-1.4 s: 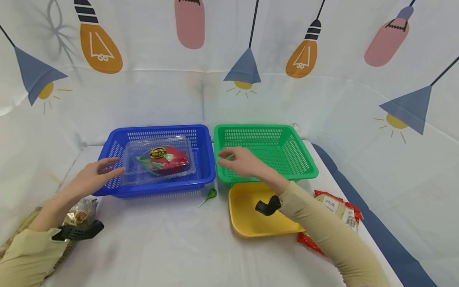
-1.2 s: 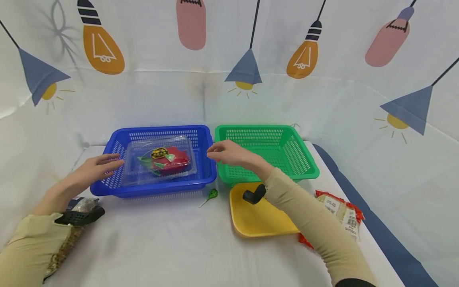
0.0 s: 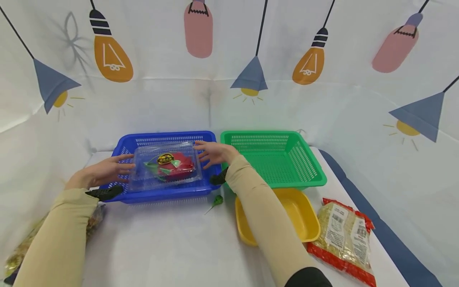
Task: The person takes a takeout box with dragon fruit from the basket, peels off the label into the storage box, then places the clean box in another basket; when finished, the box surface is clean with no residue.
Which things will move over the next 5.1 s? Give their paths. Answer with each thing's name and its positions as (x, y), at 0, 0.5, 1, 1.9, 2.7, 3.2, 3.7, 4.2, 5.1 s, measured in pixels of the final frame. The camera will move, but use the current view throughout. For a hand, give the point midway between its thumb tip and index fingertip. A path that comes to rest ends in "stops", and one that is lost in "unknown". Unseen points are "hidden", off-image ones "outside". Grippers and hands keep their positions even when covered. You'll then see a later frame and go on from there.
clear plastic takeout box with dragon fruit: (166, 166) (166, 167) (167, 166) (166, 163) (166, 158) (169, 163) (172, 182) (179, 209) (182, 243)
round black and yellow label sticker: (165, 159) (164, 160) (165, 158) (165, 155) (166, 150) (169, 155) (172, 175) (179, 203) (183, 237)
left hand: (131, 160) (131, 162) (132, 161) (129, 156) (129, 147) (129, 151) (128, 169) (137, 193) (149, 225)
right hand: (193, 144) (191, 148) (192, 148) (192, 145) (198, 139) (203, 144) (209, 161) (217, 184) (218, 220)

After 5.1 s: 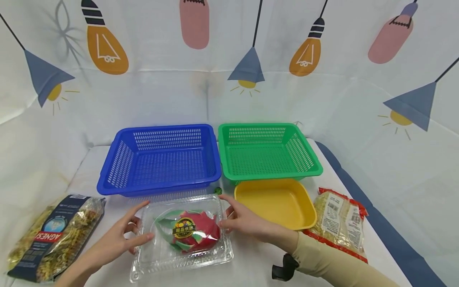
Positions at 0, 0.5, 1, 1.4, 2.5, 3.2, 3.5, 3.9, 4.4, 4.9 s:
round black and yellow label sticker: (184, 228) (182, 222) (181, 223) (181, 224) (181, 225) (191, 221) (208, 216) (239, 200) (250, 202) (249, 206)
right hand: (217, 211) (215, 208) (193, 219) (179, 226) (180, 220) (189, 217) (207, 212) (240, 199) (254, 202) (252, 206)

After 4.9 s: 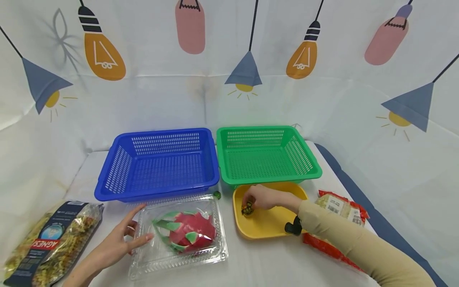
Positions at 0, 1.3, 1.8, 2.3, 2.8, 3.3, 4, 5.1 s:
clear plastic takeout box with dragon fruit: (179, 235) (180, 235) (180, 235) (180, 235) (179, 234) (180, 235) (180, 234) (202, 212)
left hand: (147, 221) (146, 221) (147, 221) (146, 221) (146, 221) (146, 221) (145, 221) (167, 191)
right hand: (251, 210) (246, 216) (253, 213) (262, 213) (244, 203) (216, 209) (212, 208) (237, 189)

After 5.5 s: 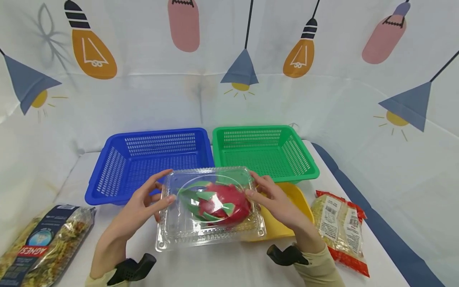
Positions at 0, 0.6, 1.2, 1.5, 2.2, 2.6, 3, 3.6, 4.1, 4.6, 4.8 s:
clear plastic takeout box with dragon fruit: (210, 206) (226, 182) (242, 168) (247, 168) (258, 166) (259, 163) (260, 160) (261, 156) (262, 154) (260, 156) (260, 158)
left hand: (170, 185) (182, 169) (200, 159) (207, 161) (224, 158) (227, 156) (227, 152) (229, 147) (231, 145) (232, 150) (233, 152)
right hand: (249, 184) (269, 167) (287, 156) (292, 155) (298, 153) (297, 150) (296, 148) (293, 143) (293, 139) (288, 143) (286, 145)

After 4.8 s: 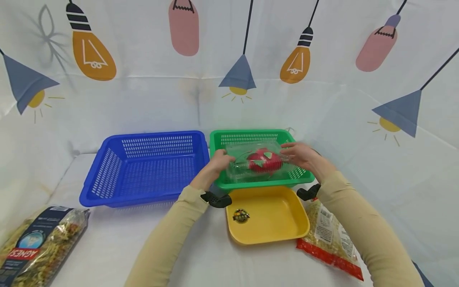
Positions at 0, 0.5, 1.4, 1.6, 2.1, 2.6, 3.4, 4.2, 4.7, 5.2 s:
left hand: (230, 154) (230, 157) (232, 157) (233, 158) (231, 158) (235, 162) (229, 197) (177, 204) (141, 208) (110, 210)
right hand: (282, 148) (281, 158) (281, 157) (281, 157) (281, 157) (283, 161) (288, 167) (280, 187) (278, 200) (277, 193)

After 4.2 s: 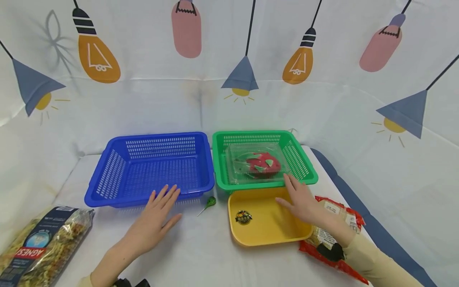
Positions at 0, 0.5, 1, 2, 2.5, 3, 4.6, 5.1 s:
clear plastic takeout box with dragon fruit: (257, 163) (257, 163) (257, 163) (257, 163) (257, 163) (257, 163) (167, 257) (174, 244)
left hand: (179, 205) (144, 209) (114, 211) (122, 200) (126, 199) (128, 199) (133, 229) (141, 219)
right hand: (282, 188) (281, 202) (279, 194) (271, 184) unknown

